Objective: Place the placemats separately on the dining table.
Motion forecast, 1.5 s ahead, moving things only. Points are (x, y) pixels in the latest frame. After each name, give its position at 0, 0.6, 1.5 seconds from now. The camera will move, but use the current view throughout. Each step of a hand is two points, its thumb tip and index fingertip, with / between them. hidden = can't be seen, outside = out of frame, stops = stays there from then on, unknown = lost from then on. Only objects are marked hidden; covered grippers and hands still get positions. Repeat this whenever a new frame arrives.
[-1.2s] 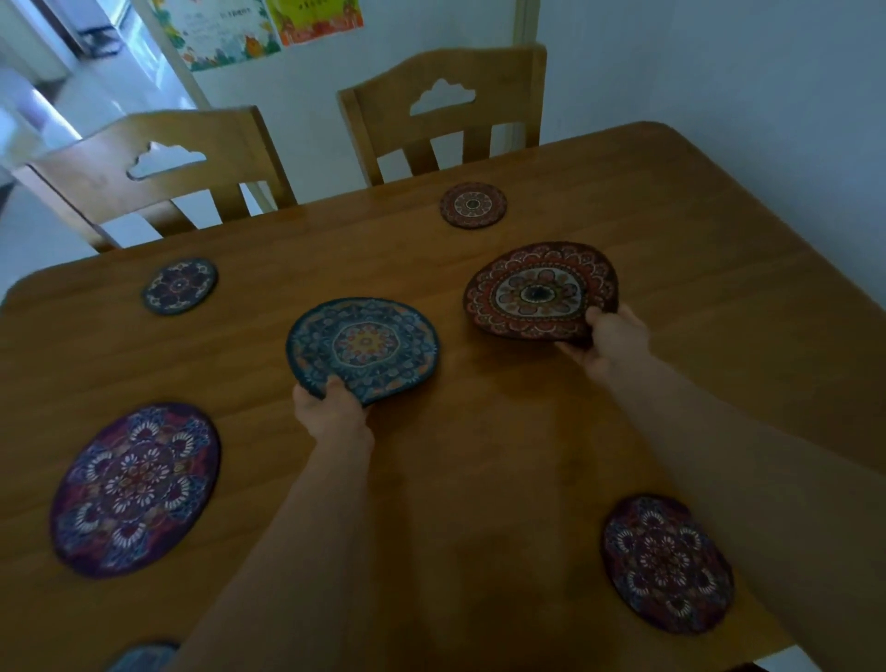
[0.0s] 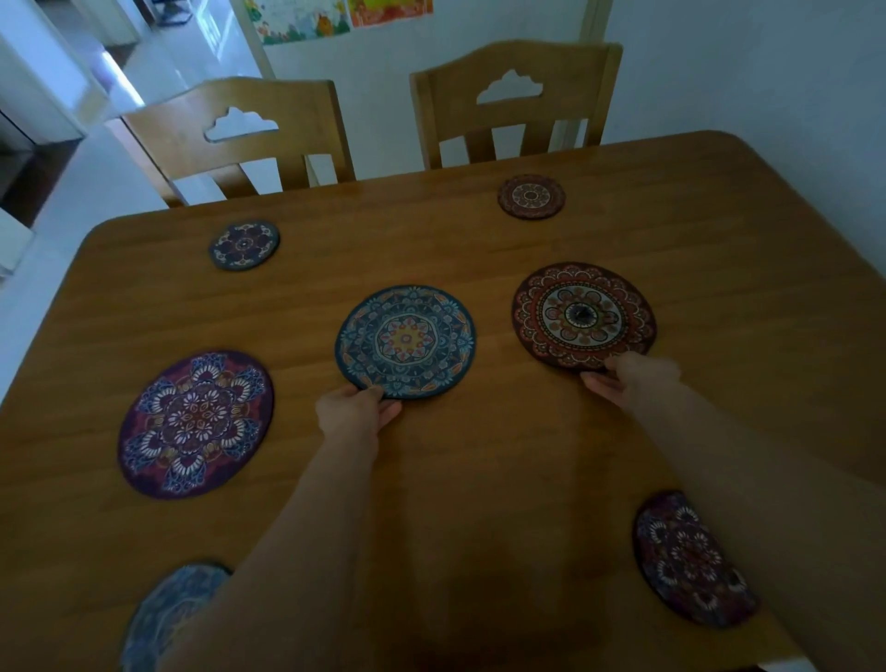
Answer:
large purple patterned round placemat: (197, 421) (197, 421) (208, 389)
left hand: (382, 394)/(360, 391) (309, 409)/(303, 420) (228, 442)/(234, 446)
right hand: (605, 368)/(609, 361) (503, 367)/(503, 371) (438, 394)/(441, 403)

